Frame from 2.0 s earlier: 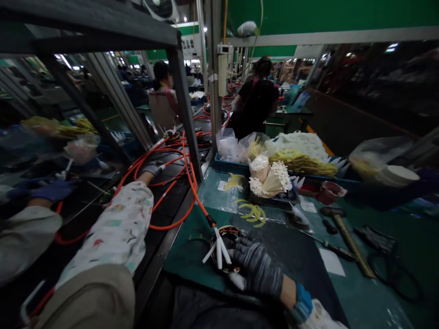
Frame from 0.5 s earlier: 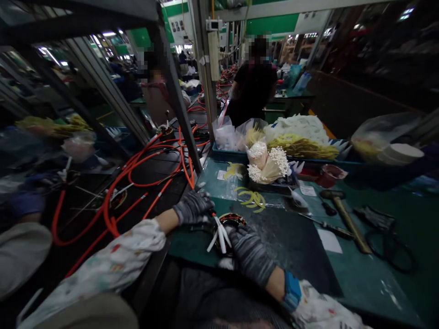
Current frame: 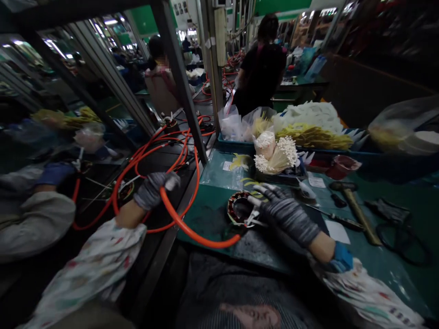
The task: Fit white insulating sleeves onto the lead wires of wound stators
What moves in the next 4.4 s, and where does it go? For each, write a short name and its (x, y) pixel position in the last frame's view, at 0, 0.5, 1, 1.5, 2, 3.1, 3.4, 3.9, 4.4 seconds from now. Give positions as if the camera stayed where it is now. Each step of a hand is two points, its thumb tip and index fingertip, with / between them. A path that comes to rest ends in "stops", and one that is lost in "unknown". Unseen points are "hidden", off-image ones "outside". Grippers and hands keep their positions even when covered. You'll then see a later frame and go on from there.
wound stator with orange cable: (243, 215) (250, 207) (243, 214) (236, 221) (235, 222) (229, 217) (229, 220) (230, 220) (234, 222)
curved yellow insulating strip: hidden hidden hidden hidden hidden hidden hidden (237, 164) (257, 216)
right hand: (258, 211)/(242, 204) (266, 273)/(264, 265) (275, 242)/(267, 229) (257, 229)/(247, 210) (257, 219)/(248, 214) (257, 211)/(252, 213) (250, 218)/(251, 219) (254, 211)/(251, 212) (253, 210)/(251, 211)

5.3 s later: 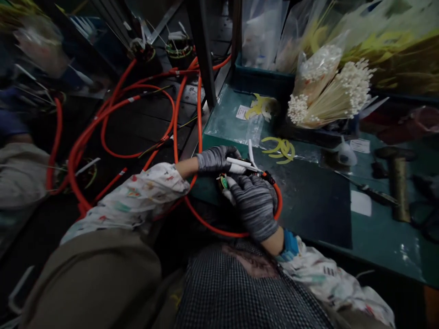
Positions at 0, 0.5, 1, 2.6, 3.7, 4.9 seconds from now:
wound stator with orange cable: (237, 175) (235, 191) (236, 193) (258, 197) (245, 179) (245, 179)
curved yellow insulating strip: (251, 178) (239, 177) (240, 179) (258, 180) hidden hidden
left hand: (244, 174)/(240, 164) (233, 196)/(225, 177) (229, 189)/(220, 177) (257, 212)/(253, 172) (238, 185)/(247, 173) (248, 198)/(245, 189)
right hand: (224, 189)/(224, 178) (226, 211)/(219, 205) (230, 209)/(225, 205) (262, 207)/(259, 185) (253, 174)/(246, 176) (308, 186)/(315, 187)

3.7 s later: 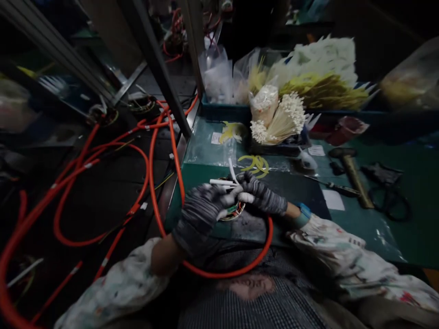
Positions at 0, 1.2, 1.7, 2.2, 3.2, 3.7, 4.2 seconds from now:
white cable tie: hidden (249, 214) (247, 232) (244, 224) (235, 216) (237, 213) hidden
left hand: (224, 207)/(229, 195) (236, 219)/(231, 210) (236, 218)/(231, 211) (236, 217)/(232, 212) (238, 218)/(232, 215) (237, 217)/(233, 214) (225, 220)/(224, 210)
right hand: (235, 195)/(230, 197) (281, 198)/(287, 197) (273, 249)/(256, 249) (257, 242)/(248, 238) (234, 207)/(231, 205) (236, 232)/(232, 235) (233, 191)/(231, 175)

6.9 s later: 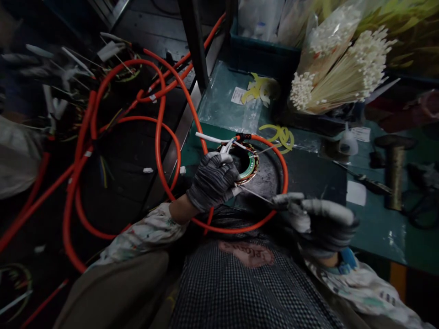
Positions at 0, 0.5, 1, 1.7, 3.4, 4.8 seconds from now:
wound stator with orange cable: (240, 164) (241, 165) (242, 164) (240, 166) (236, 162) (255, 181)
white cable tie: (257, 195) (255, 201) (249, 197) (245, 185) hidden (247, 213)
small plastic glue bottle: (347, 143) (347, 143) (347, 143) (347, 143) (376, 143) (280, 199)
left hand: (241, 183)/(236, 176) (240, 184)/(236, 176) (241, 185)/(235, 176) (241, 184)/(237, 177) (229, 154)/(221, 141) (269, 178)/(271, 163)
right hand: (284, 203)/(287, 209) (289, 224)/(260, 218) (264, 215)/(252, 209) (242, 176)/(239, 173) (366, 143)/(359, 140) (267, 198)/(263, 191)

